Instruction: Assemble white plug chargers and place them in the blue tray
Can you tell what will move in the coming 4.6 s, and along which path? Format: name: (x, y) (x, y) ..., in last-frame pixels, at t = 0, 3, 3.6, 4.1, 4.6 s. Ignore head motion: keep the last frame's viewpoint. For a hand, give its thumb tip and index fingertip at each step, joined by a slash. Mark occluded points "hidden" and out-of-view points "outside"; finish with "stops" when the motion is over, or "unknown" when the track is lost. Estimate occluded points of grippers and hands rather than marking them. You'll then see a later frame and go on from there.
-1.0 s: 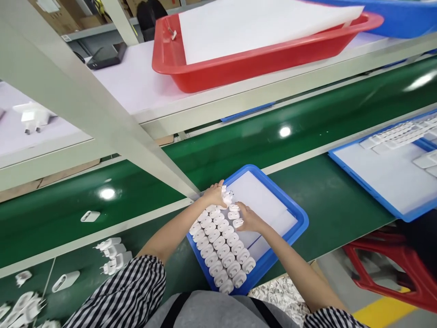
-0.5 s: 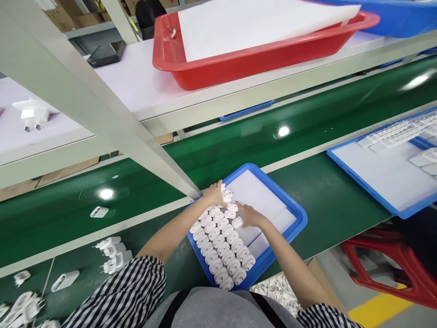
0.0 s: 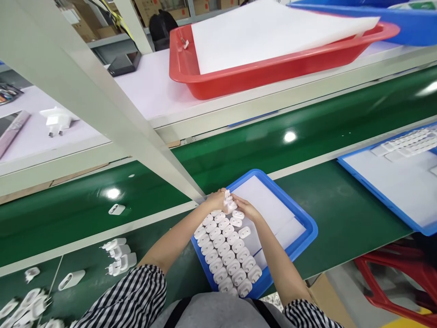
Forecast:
white charger shell: (117, 210) (117, 210) (156, 200) (168, 197) (145, 247)
left hand: (225, 212)/(225, 192) (234, 212)/(235, 213) (188, 207)/(187, 212) (170, 203)/(171, 193) (122, 260)/(122, 246)
right hand: (235, 199)/(228, 194) (246, 237)/(239, 219) (247, 223)/(241, 216) (246, 224)/(244, 223) (168, 249)/(174, 238)

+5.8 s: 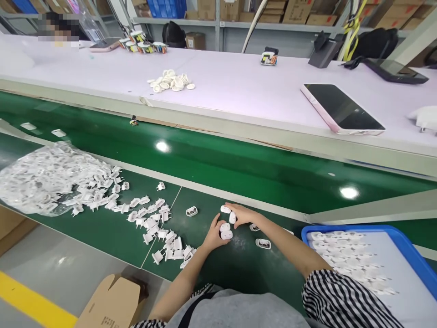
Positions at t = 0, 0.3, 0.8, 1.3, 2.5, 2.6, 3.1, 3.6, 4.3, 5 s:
bunch of four white chargers: (227, 222) (226, 220) (225, 222) (225, 224) (384, 302) outside outside (404, 324) (404, 324) hidden
left hand: (227, 240)/(226, 223) (227, 236)/(228, 218) (224, 245)/(215, 210) (227, 240)/(216, 209) outside/(392, 275) outside outside/(417, 301) (398, 264)/(375, 252) (271, 305)/(269, 293) (200, 218)/(199, 210)
right hand: (235, 227)/(223, 205) (233, 225)/(226, 203) (233, 217)/(228, 204) (220, 207)/(216, 210) unknown

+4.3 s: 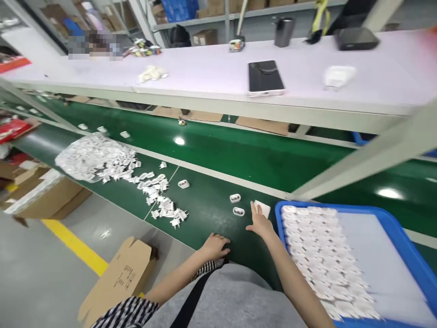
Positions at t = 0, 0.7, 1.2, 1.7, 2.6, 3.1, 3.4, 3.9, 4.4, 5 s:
white charger shell: (235, 198) (235, 198) (235, 198) (235, 198) (235, 198) (235, 198) (235, 198) (235, 198) (219, 205) (235, 204)
white charger shell: (184, 184) (186, 184) (201, 199) (199, 198) (207, 201) (208, 202) (210, 201) (207, 209) stops
white pronged plug cap: hidden hidden hidden (196, 197) (204, 198) (205, 199) (206, 199) (202, 207) (200, 207) hidden
white pronged plug cap: hidden hidden hidden hidden hidden hidden hidden (161, 184) (210, 195) (229, 199)
left hand: (229, 251)/(232, 245) (187, 187)/(188, 182) (185, 188)/(182, 177) (195, 202)/(198, 203) (206, 203)/(207, 196) (205, 203)/(205, 199) (205, 204)/(206, 203) (175, 188)/(177, 184) (211, 198)/(215, 192) (227, 202)/(229, 199)
right hand: (249, 224)/(251, 202) (227, 211)/(223, 198) (217, 206)/(224, 195) (200, 199)/(201, 201) (207, 199)/(204, 198) (207, 200)/(204, 198) (209, 200)/(206, 201) (205, 209)/(205, 207) (215, 205)/(213, 195) (232, 201)/(228, 197)

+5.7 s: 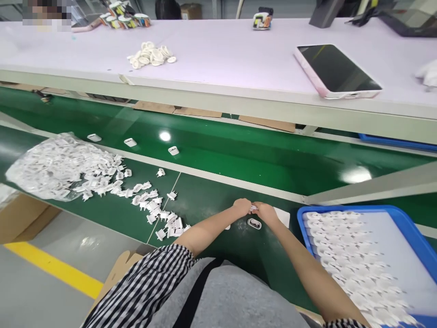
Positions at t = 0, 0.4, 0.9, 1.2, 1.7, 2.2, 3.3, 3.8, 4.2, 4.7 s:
white charger shell: (255, 223) (255, 223) (255, 223) (255, 223) (255, 223) (253, 225) (256, 232) (259, 233) (269, 227) (268, 227)
white pronged plug cap: (253, 208) (252, 209) (252, 216) (251, 216) (249, 216) hidden hidden hidden hidden hidden
white pronged plug cap: (172, 196) (172, 196) (172, 196) (172, 196) (174, 194) (263, 242) (255, 231) (259, 232) (268, 226) hidden
left hand: (250, 213)/(249, 210) (248, 215)/(248, 211) (248, 221)/(249, 217) (249, 221)/(251, 216) (173, 197)/(175, 193) (252, 237)/(260, 232) (252, 235)/(252, 228) unknown
right hand: (255, 211)/(250, 206) (252, 210)/(250, 208) (254, 217)/(252, 216) (253, 217)/(251, 215) (262, 223)/(263, 216) (255, 240)/(252, 234) (257, 237)/(252, 228) (256, 235)/(252, 233) (265, 231)/(269, 219) (253, 226)/(256, 214)

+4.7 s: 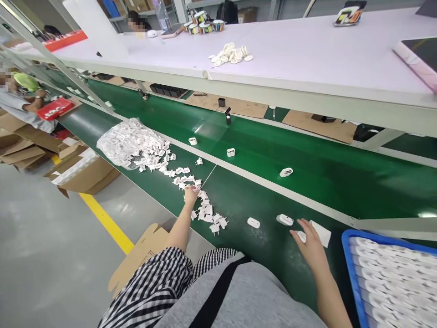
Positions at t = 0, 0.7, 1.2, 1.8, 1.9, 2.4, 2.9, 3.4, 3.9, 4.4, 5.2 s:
white charger shell: (286, 172) (286, 172) (331, 175) (304, 207) (304, 208) (301, 207) (300, 208) (306, 226) stops
white charger shell: (231, 152) (231, 152) (231, 152) (231, 152) (231, 152) (231, 152) (231, 152) (231, 152) (231, 152) (331, 177) (315, 200)
white pronged plug cap: (193, 190) (314, 224) (344, 241) (296, 206) (297, 207) (297, 207) (301, 216) (306, 225) hidden hidden hidden
white pronged plug cap: hidden hidden hidden hidden hidden hidden hidden hidden (320, 191) (339, 202) (308, 203)
left hand: (198, 190)/(196, 189) (302, 216)/(313, 221) (318, 184)/(317, 177) (293, 211)/(296, 205) (293, 210)/(295, 206) (294, 208)/(293, 204) (295, 214)/(294, 210) (202, 182)/(205, 179) (306, 191)/(306, 190) (312, 191)/(311, 186) (300, 208)/(300, 202)
right hand: (292, 229)/(294, 219) (302, 221)/(304, 211) (338, 239)/(335, 233) (300, 209)/(296, 206) (299, 210)/(296, 207) (298, 210)/(295, 208) (297, 210)/(294, 207) (312, 229)/(308, 221) (312, 195)/(310, 188) (332, 207)/(329, 208) (306, 207)/(303, 206)

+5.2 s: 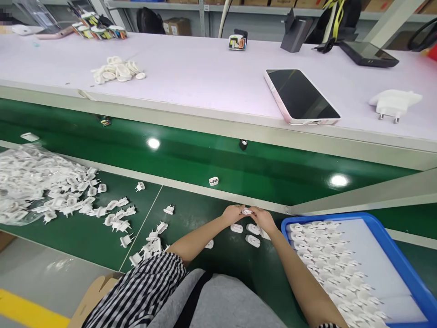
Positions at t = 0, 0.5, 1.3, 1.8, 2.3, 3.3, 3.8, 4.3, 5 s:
white charger shell: (214, 181) (214, 181) (214, 181) (214, 181) (214, 181) (178, 216) (189, 211) stops
white pronged plug cap: hidden hidden hidden hidden hidden (198, 207) (219, 198) (212, 202) (211, 203)
left hand: (245, 215)/(245, 207) (244, 216)/(244, 213) (244, 216)/(246, 213) (245, 215)/(246, 214) (242, 211)/(245, 209) (199, 209)/(201, 205) (208, 211)/(208, 199) (211, 208)/(211, 198) (210, 207)/(211, 200)
right hand: (249, 212)/(247, 211) (249, 215)/(244, 210) (247, 214)/(246, 211) (249, 214)/(247, 211) (255, 208)/(249, 200) (205, 213)/(201, 200) (216, 199)/(218, 198) (214, 204)/(213, 201) (213, 205)/(210, 202)

